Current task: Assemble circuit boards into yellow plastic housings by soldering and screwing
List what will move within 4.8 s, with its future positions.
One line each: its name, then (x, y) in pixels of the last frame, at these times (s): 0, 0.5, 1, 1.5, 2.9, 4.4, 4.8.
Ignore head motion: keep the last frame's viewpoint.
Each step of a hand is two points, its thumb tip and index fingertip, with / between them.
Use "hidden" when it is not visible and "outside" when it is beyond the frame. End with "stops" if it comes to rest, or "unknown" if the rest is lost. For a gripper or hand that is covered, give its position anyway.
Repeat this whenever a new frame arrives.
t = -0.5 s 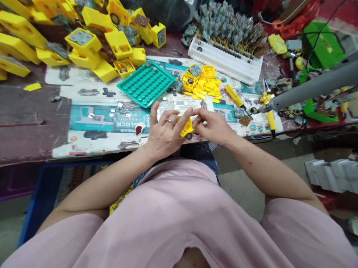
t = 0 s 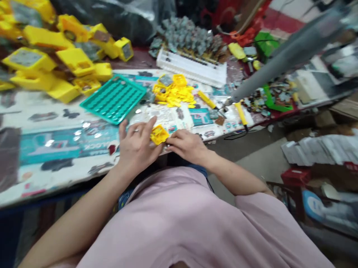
yellow corded soldering iron: (240, 112) (240, 112) (240, 112) (240, 112) (240, 112) (240, 103) (243, 110)
small round metal component: hidden hidden hidden (230, 128) (232, 130) hidden (189, 125)
left hand: (162, 140)/(156, 116) (166, 140)/(158, 109) (179, 136)/(192, 120) (223, 131)/(229, 121) (227, 130)/(223, 131) (189, 117)/(185, 121) (186, 127)/(182, 122)
right hand: (166, 149)/(165, 144) (239, 111)/(237, 110) (233, 115)/(234, 107) (228, 133)/(238, 122) (231, 133)/(226, 126) (242, 110)/(242, 108) (240, 116)/(243, 113)

